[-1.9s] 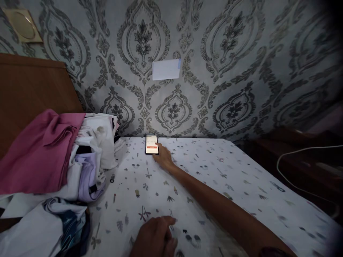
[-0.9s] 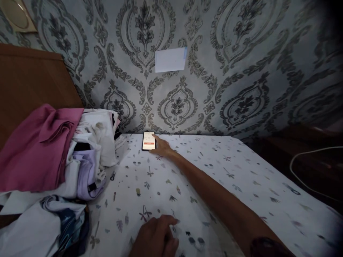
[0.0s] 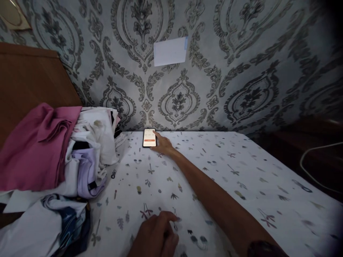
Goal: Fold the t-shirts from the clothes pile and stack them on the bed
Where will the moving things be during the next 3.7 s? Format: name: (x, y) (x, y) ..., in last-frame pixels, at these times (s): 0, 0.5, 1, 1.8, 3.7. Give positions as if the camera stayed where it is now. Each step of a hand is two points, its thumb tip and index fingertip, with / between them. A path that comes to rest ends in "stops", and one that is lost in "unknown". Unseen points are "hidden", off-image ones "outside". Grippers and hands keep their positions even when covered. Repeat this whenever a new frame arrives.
pink t-shirt with yellow smiley print: (39, 148) (39, 148) (39, 148) (36, 153) (0, 145)
left hand: (171, 235)/(174, 222) (173, 232)/(175, 222) (140, 176)/(145, 169) (74, 128)/(82, 128) outside
right hand: (151, 148)/(152, 131) (154, 139)/(156, 129) (161, 139)/(159, 136) (177, 170)/(170, 167) (174, 172)/(169, 168)

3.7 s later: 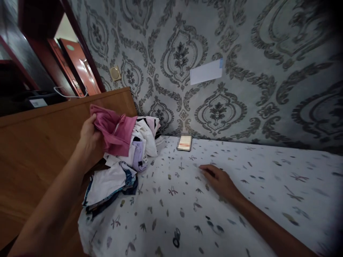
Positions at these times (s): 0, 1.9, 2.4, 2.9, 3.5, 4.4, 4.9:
pink t-shirt with yellow smiley print: (114, 132) (164, 256) (221, 154) outside (228, 251) (247, 219) (216, 105)
left hand: (101, 114)/(105, 115) (132, 190)/(150, 172) (154, 194)/(157, 187) (162, 194)/(165, 190) (172, 224)/(180, 230) (195, 222)/(191, 187) (142, 106)/(142, 101)
right hand: (202, 170)/(199, 169) (170, 223)/(171, 209) unknown

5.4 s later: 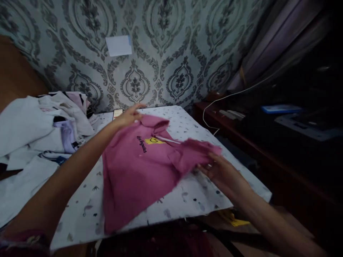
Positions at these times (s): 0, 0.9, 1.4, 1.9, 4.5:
pink t-shirt with yellow smiley print: (147, 163) (145, 162) (147, 156) (147, 170) (147, 153)
left hand: (144, 116)/(145, 109) (110, 215)/(121, 211) (96, 180)/(86, 190) (104, 145)/(102, 149) (97, 148)/(92, 144)
right hand: (205, 150)/(206, 148) (198, 170)/(202, 171) (199, 178)/(200, 174) (167, 132)/(165, 129) (191, 148)/(191, 142)

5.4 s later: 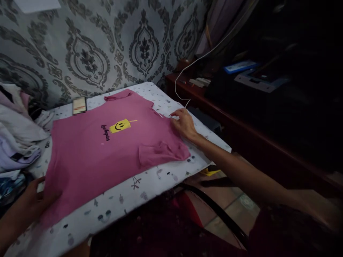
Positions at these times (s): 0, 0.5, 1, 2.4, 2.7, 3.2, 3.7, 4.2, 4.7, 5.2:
pink t-shirt with yellow smiley print: (114, 143) (113, 146) (119, 148) (119, 145) (120, 144) (119, 146) (119, 146) (126, 147) stops
right hand: (172, 119)/(169, 118) (177, 160)/(171, 160) (172, 121)/(171, 122) (156, 103)/(154, 104) (158, 103)/(157, 104) (160, 103)/(157, 104) (172, 120)/(168, 120) (159, 109)/(159, 112) (137, 109)/(136, 105) (124, 110)/(123, 107)

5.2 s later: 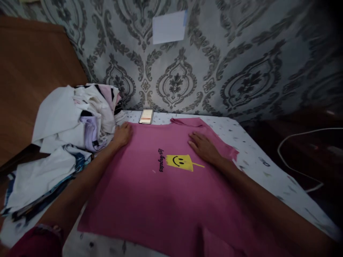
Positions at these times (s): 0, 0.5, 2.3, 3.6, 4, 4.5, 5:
pink t-shirt with yellow smiley print: (169, 178) (169, 178) (169, 178) (168, 182) (163, 186) stops
left hand: (135, 132)/(135, 128) (130, 152)/(132, 143) unknown
right hand: (189, 142)/(188, 137) (189, 160)/(188, 156) (206, 171)/(200, 170) (239, 125)/(239, 127) (251, 168)/(248, 172) (258, 184)/(253, 188) (230, 138)/(228, 137)

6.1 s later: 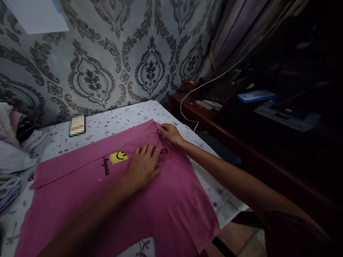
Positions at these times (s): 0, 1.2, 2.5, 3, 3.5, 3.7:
pink t-shirt with yellow smiley print: (118, 186) (125, 194) (131, 180) (123, 187) (123, 184) (121, 187)
left hand: (157, 164)/(160, 149) (130, 166)/(129, 168) (53, 185)/(50, 173) (79, 185)/(76, 171) (27, 190)/(38, 179) (20, 189)/(31, 178)
right hand: (160, 128)/(160, 134) (169, 164)/(159, 162) (83, 175)/(78, 172) (51, 167)/(56, 167) (49, 181)/(45, 183) (61, 170)/(56, 171)

